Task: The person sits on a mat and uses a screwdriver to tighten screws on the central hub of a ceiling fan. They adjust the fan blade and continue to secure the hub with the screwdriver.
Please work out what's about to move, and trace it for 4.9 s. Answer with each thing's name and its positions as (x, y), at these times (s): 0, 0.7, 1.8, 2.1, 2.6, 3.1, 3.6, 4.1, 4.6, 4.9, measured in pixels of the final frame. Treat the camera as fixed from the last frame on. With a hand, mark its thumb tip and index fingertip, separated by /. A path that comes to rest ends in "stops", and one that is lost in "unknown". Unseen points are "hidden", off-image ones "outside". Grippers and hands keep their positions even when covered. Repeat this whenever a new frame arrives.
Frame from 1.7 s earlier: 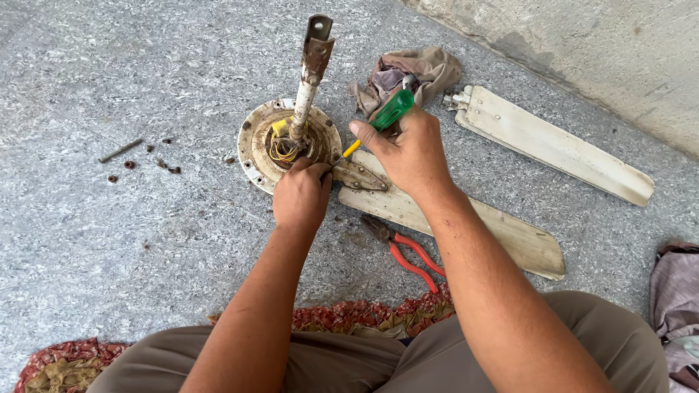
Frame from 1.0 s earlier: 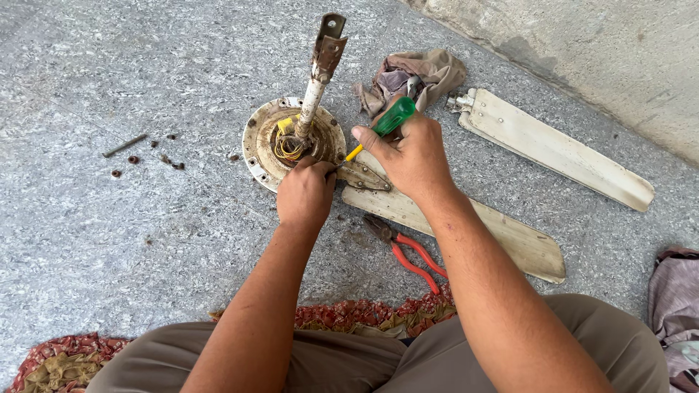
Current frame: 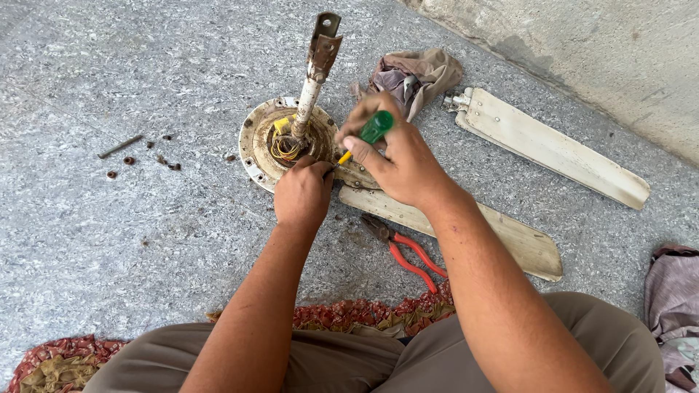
green-handled screwdriver with yellow shaft: (364, 138) (362, 141) (363, 134) (366, 129) (363, 133) (359, 134) (367, 133) (376, 132) stops
left hand: (331, 175)/(328, 170) (333, 174)/(329, 169) (331, 174)/(331, 166) (335, 172)/(330, 165) (332, 173)/(329, 165) (335, 171)/(331, 164) (329, 174)/(329, 163) (327, 168)/(326, 155) stops
right hand: (343, 139)/(355, 125) (342, 143)/(356, 118) (361, 119)/(362, 103) (351, 126)/(366, 105) (350, 129)/(355, 105) (363, 129)/(353, 95) (355, 134)/(361, 108) (386, 118)/(377, 97) (386, 122)/(379, 80) (361, 132)/(369, 107)

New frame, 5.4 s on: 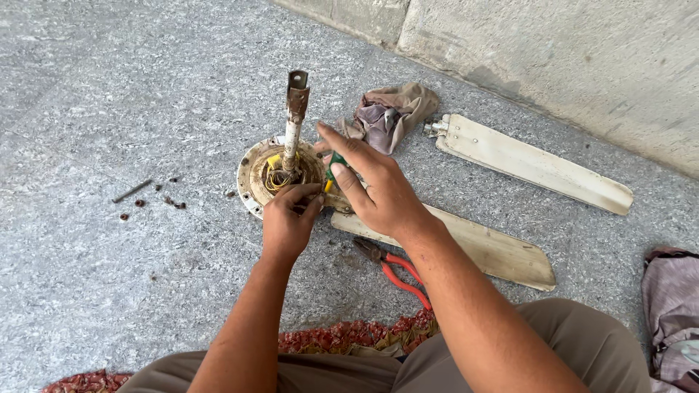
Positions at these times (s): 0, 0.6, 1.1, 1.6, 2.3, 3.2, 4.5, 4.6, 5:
left hand: (321, 200)/(318, 188) (330, 195)/(327, 182) (337, 193)/(337, 186) (336, 189)/(336, 184) (338, 185)/(337, 169) (340, 188)/(339, 169) (336, 190)/(336, 170) (334, 187)/(337, 170) (335, 187)/(334, 162)
right hand: (333, 168)/(322, 129) (330, 180)/(324, 146) (334, 174)/(326, 142) (333, 178)/(327, 145) (326, 180)/(323, 149) (329, 179)/(329, 154) (320, 188)/(336, 164) (323, 187)/(325, 160) (326, 180)/(332, 156)

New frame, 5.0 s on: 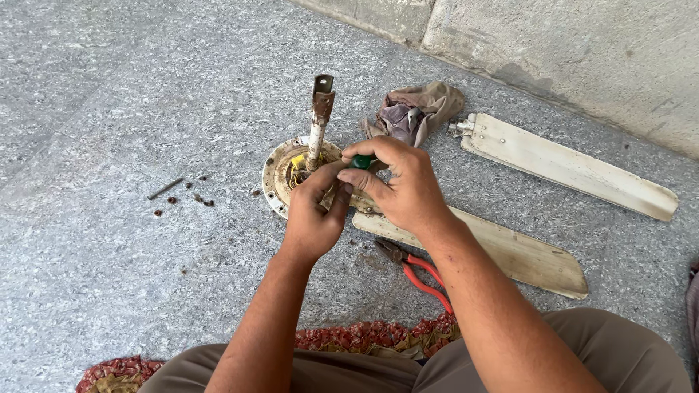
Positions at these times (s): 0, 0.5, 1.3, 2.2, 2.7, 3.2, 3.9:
green-handled screwdriver with yellow shaft: (359, 165) (348, 163) (353, 166) (352, 164) (346, 170) (358, 166) (360, 167)
right hand: (340, 179)/(347, 156) (342, 176)/(338, 152) (341, 177)/(344, 144) (343, 178)/(342, 155) (329, 184)/(342, 167) (343, 179)/(332, 151) (347, 182)/(331, 154)

